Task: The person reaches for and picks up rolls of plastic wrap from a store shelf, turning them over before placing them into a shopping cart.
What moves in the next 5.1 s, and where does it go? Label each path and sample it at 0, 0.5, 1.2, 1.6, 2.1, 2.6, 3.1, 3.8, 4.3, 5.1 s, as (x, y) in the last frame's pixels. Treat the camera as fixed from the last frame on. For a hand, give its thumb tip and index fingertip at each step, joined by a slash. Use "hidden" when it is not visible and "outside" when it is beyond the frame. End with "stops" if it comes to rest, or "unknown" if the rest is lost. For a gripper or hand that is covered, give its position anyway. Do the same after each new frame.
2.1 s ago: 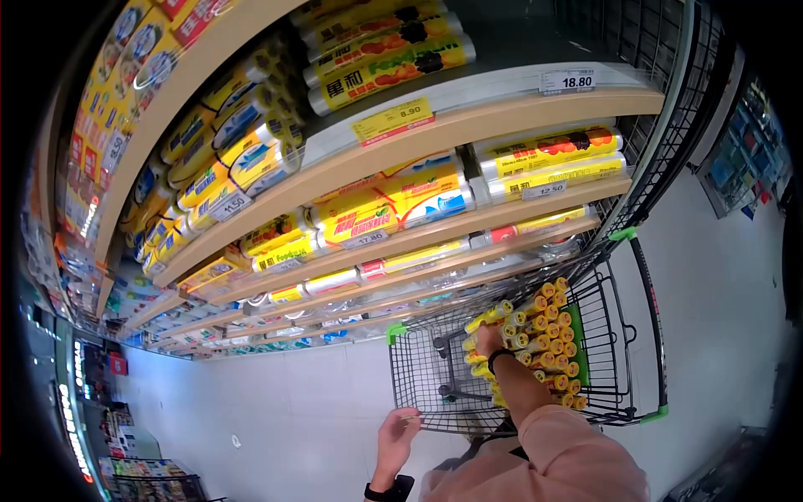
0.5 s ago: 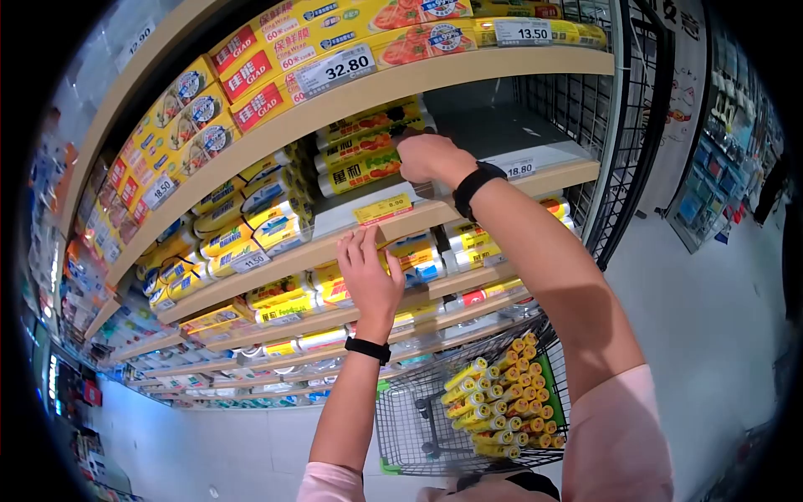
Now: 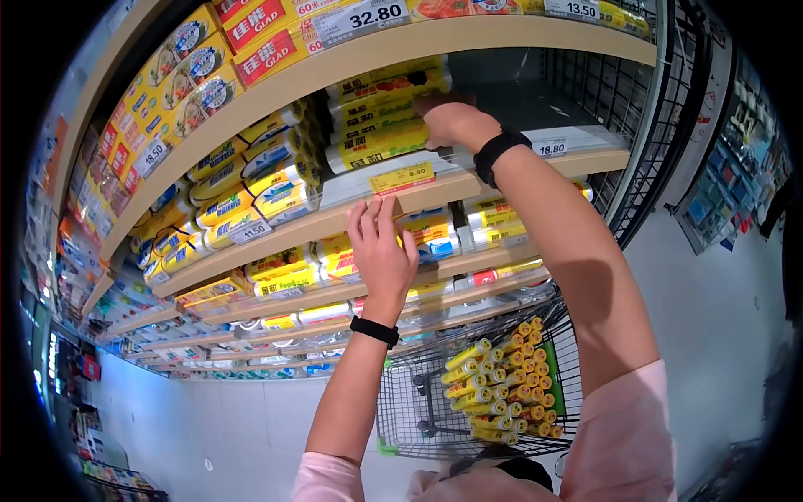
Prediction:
yellow plastic wrap roll: (383, 146) (393, 135) (350, 346) (355, 451) (368, 461) (386, 449) (390, 458) (403, 437) (472, 428) (481, 429)
left hand: (399, 230)/(392, 199) (399, 238)/(393, 202) (352, 407)/(325, 374) (360, 484)/(331, 462) (340, 498)/(316, 475) outside/(310, 480) outside (339, 466)/(322, 452) (416, 446)/(427, 442) (485, 444)/(474, 426)
right hand: (435, 136)/(423, 117) (449, 132)/(443, 116) (379, 418)/(386, 379) outside/(341, 465) (380, 480)/(379, 453) (435, 435)/(421, 424) (421, 437)/(408, 435) (454, 453)/(460, 431) (515, 438)/(513, 416) (495, 438)/(498, 415)

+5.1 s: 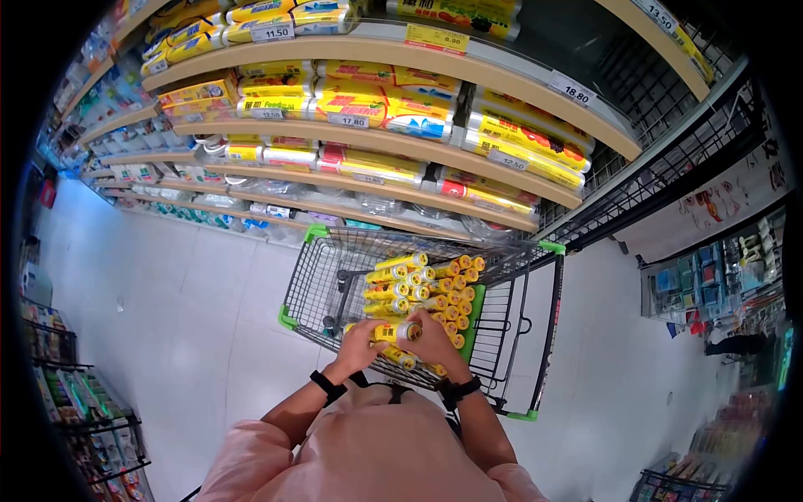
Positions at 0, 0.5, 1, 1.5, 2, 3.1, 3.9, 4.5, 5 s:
yellow plastic wrap roll: (454, 15) (454, 15) (454, 15) (454, 15) (454, 15) (454, 15) (449, 12) (453, 22) (450, 32)
left hand: (385, 347)/(383, 322) (343, 312)/(344, 304) (326, 299)/(327, 293) (336, 292)/(337, 293) (360, 290)/(368, 323) (369, 131)/(370, 100) (381, 69)/(376, 44) (379, 66)/(378, 47) (375, 65)/(378, 46)
right hand: (398, 342)/(410, 320) (371, 333)/(385, 328) (382, 329)/(386, 329) (375, 330)/(375, 323) (417, 323)/(417, 319) (484, 196)/(485, 191) (438, 17)/outside (433, 21)/(435, 2) (430, 27)/(425, 3)

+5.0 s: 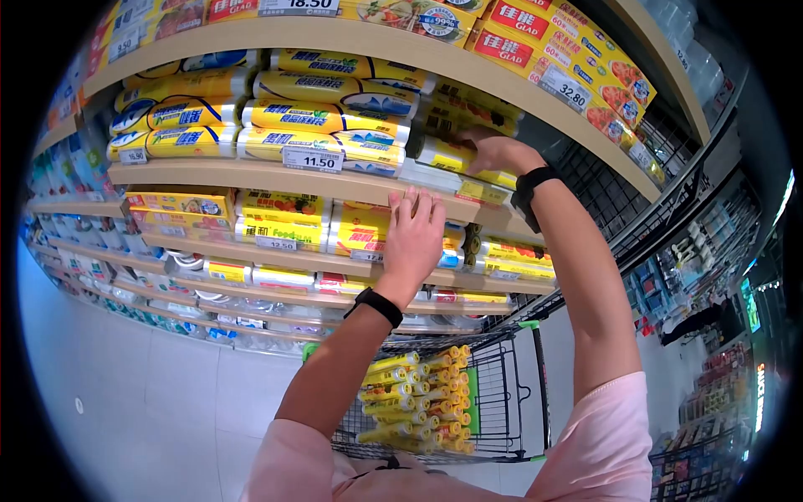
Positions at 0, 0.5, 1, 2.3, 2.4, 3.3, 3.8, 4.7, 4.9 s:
yellow plastic wrap roll: (464, 163) (472, 169) (487, 145) (523, 356) (510, 368) (475, 429) (482, 428) (497, 423) (494, 426)
left hand: (434, 221)/(435, 200) (433, 221)/(435, 202) (433, 222)/(435, 200) (487, 374)/(492, 343) (473, 391)/(475, 362) (473, 432)/(459, 416) (454, 437)/(451, 432) (481, 442)/(474, 419) (484, 449)/(478, 427)
right hand: (471, 176)/(458, 141) (477, 183)/(467, 149) (494, 171)/(490, 139) (548, 375)/(550, 349) (536, 380)/(536, 358) (499, 452)/(494, 420) (513, 422)/(507, 407) (524, 413)/(515, 399) (518, 414)/(508, 404)

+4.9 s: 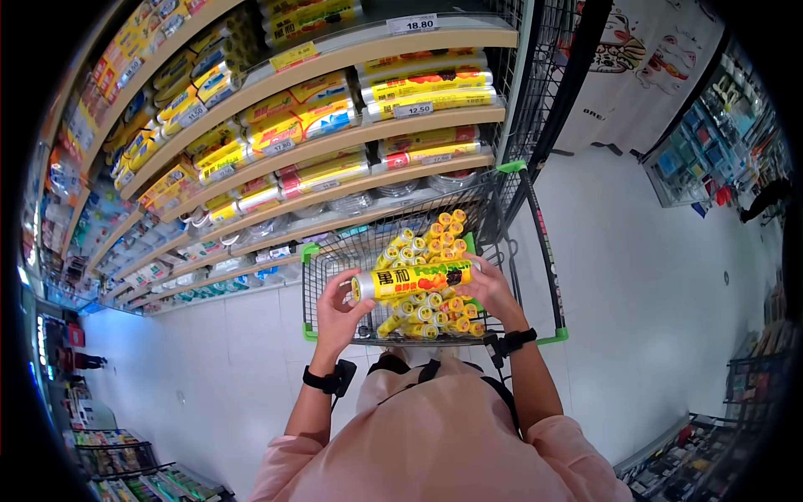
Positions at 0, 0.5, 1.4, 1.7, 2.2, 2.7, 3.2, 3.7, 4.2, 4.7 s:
yellow plastic wrap roll: (414, 279) (389, 308) (382, 320) (384, 320) (385, 321) (385, 321) (385, 321) hidden hidden hidden
left hand: (373, 301)/(360, 271) (346, 328)/(341, 314) (289, 348)/(292, 343) (284, 342)/(288, 335) (258, 263)/(271, 270) (256, 118)/(247, 101) (280, 96)/(263, 76) stops
right hand: (472, 269)/(464, 257) (424, 297)/(430, 287) (392, 302)/(400, 295) (395, 303)/(407, 294) (409, 266)/(415, 259) (405, 150)/(405, 146) (328, 13)/(324, 2) outside outside outside

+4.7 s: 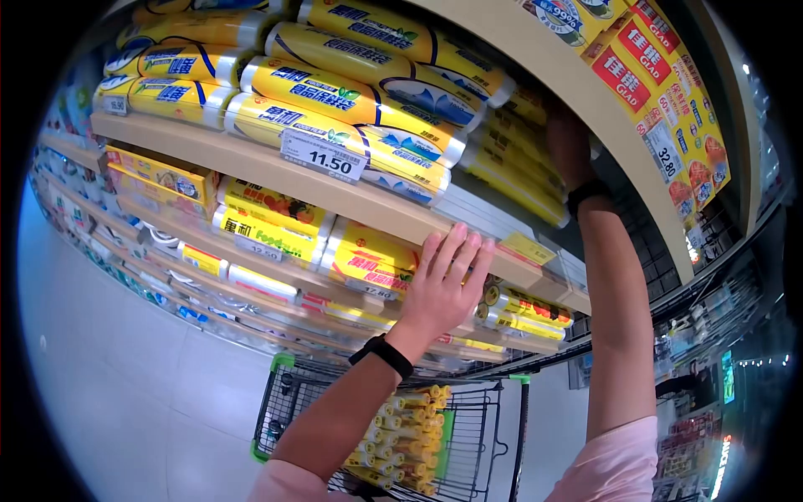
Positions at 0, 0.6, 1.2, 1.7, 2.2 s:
yellow plastic wrap roll: (529, 107) (557, 180) (486, 437) (372, 487) outside
left hand: (478, 273)/(487, 243) (468, 291)/(486, 248) (397, 483)/(389, 437) outside/(321, 490) outside/(336, 476)
right hand: (550, 105)/(556, 91) (573, 226)/(589, 190) (436, 463)/(469, 429) outside/(363, 479) outside/(419, 492)

